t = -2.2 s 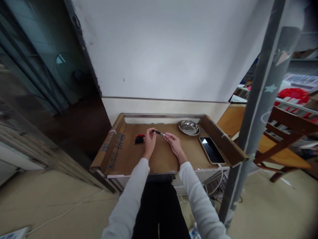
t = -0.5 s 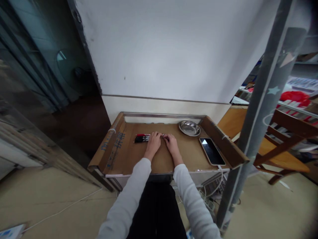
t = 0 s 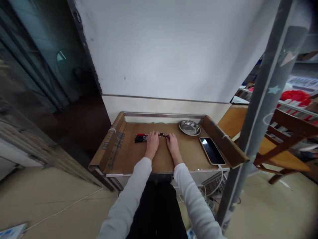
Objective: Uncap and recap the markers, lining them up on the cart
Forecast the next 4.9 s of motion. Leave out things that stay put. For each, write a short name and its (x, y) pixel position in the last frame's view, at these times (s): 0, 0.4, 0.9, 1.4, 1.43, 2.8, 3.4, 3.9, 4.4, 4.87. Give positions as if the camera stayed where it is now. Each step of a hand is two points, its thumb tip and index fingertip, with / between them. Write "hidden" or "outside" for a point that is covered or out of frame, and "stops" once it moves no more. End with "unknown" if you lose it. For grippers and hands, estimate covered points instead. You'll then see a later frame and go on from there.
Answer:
black marker: (141, 141) (141, 141) (143, 141) (146, 141) (146, 141) (154, 138) (162, 144) (160, 137) stops
left hand: (159, 137)/(159, 135) (146, 140)/(146, 138) (144, 143)/(143, 141) (147, 143)/(146, 140) (147, 143)/(146, 140) (149, 137)/(147, 132) (156, 142)/(157, 141) (157, 138)/(160, 136) (162, 141)/(163, 139) (158, 140)/(160, 138)

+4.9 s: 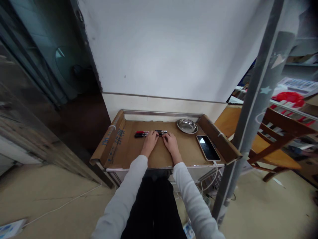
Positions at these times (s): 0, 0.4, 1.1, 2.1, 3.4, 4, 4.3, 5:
black marker: (141, 137) (141, 137) hidden (159, 140) (160, 140) (158, 138) (158, 138) (160, 137)
left hand: (157, 137)/(159, 136) (157, 137)/(160, 137) (144, 140)/(143, 136) (161, 141)/(161, 138) (157, 141)/(158, 139) (155, 140)/(158, 139) (155, 140)/(158, 140) (157, 139)/(157, 138)
right hand: (165, 137)/(162, 137) (167, 138)/(164, 136) (166, 139)/(164, 137) (163, 137)/(161, 137) (166, 137)/(166, 135) (160, 142)/(158, 140) (162, 141)/(159, 141) (165, 140)/(161, 139)

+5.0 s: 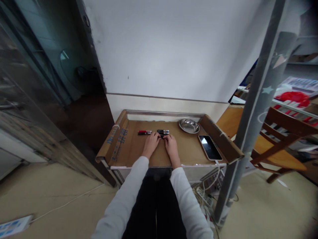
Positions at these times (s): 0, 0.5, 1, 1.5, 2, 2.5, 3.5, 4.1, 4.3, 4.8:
black marker: (144, 134) (144, 134) (146, 136) (151, 137) (160, 138) (165, 138) stops
left hand: (159, 139)/(160, 137) (156, 136)/(156, 136) (148, 138)/(148, 136) (151, 137)/(151, 136) (161, 142)/(162, 138) (162, 141)/(165, 134) (159, 142)/(162, 141) (159, 141)/(161, 139) (161, 143)/(162, 141) (159, 140)/(160, 139)
right hand: (167, 139)/(163, 138) (167, 139)/(166, 138) (162, 140)/(161, 139) (161, 139)/(161, 139) (163, 137)/(161, 137) (168, 137)/(166, 135) (170, 137)/(170, 136) (165, 142)/(161, 140) (166, 143)/(162, 140) (168, 142)/(164, 139)

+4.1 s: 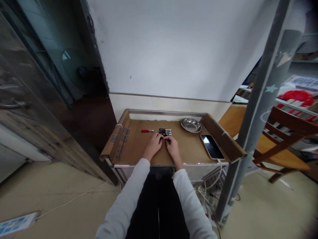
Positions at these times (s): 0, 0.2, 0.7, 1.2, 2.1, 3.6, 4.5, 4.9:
red marker: (148, 131) (148, 131) (148, 131) (147, 131) (168, 136) (167, 141) stops
left hand: (161, 140)/(164, 138) (163, 141)/(164, 140) (162, 139)/(162, 138) (151, 135)/(151, 131) (170, 138)/(170, 132) (165, 142)/(166, 141) (152, 138)/(151, 135) (162, 139)/(163, 139)
right hand: (167, 141)/(164, 139) (168, 142)/(165, 139) (171, 141)/(166, 138) (172, 141)/(168, 139) (171, 137)/(169, 136) (170, 142)/(170, 141) (176, 141)/(176, 138) (173, 142)/(172, 139)

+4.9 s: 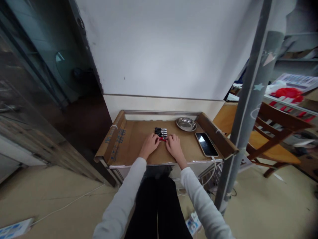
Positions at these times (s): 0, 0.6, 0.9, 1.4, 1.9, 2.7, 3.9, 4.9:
red marker: (162, 139) (163, 138) (163, 139) (163, 138) (163, 138) (162, 137) (146, 131) (146, 131)

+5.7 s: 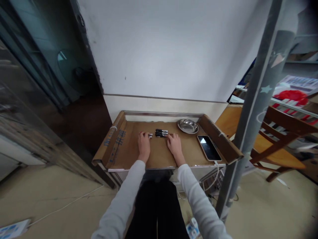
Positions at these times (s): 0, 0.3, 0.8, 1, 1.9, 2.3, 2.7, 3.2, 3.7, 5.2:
black marker: (161, 135) (161, 135) (161, 135) (161, 136) (162, 135) (161, 139) (161, 138) (145, 136) stops
left hand: (149, 137)/(150, 134) (151, 135)/(152, 133) (159, 138)/(159, 138) (159, 138)/(160, 138) (160, 138)/(164, 133) (164, 141)/(163, 139) (162, 139)/(162, 136) (150, 137)/(151, 135) (157, 137)/(158, 135) (164, 139)/(163, 137)

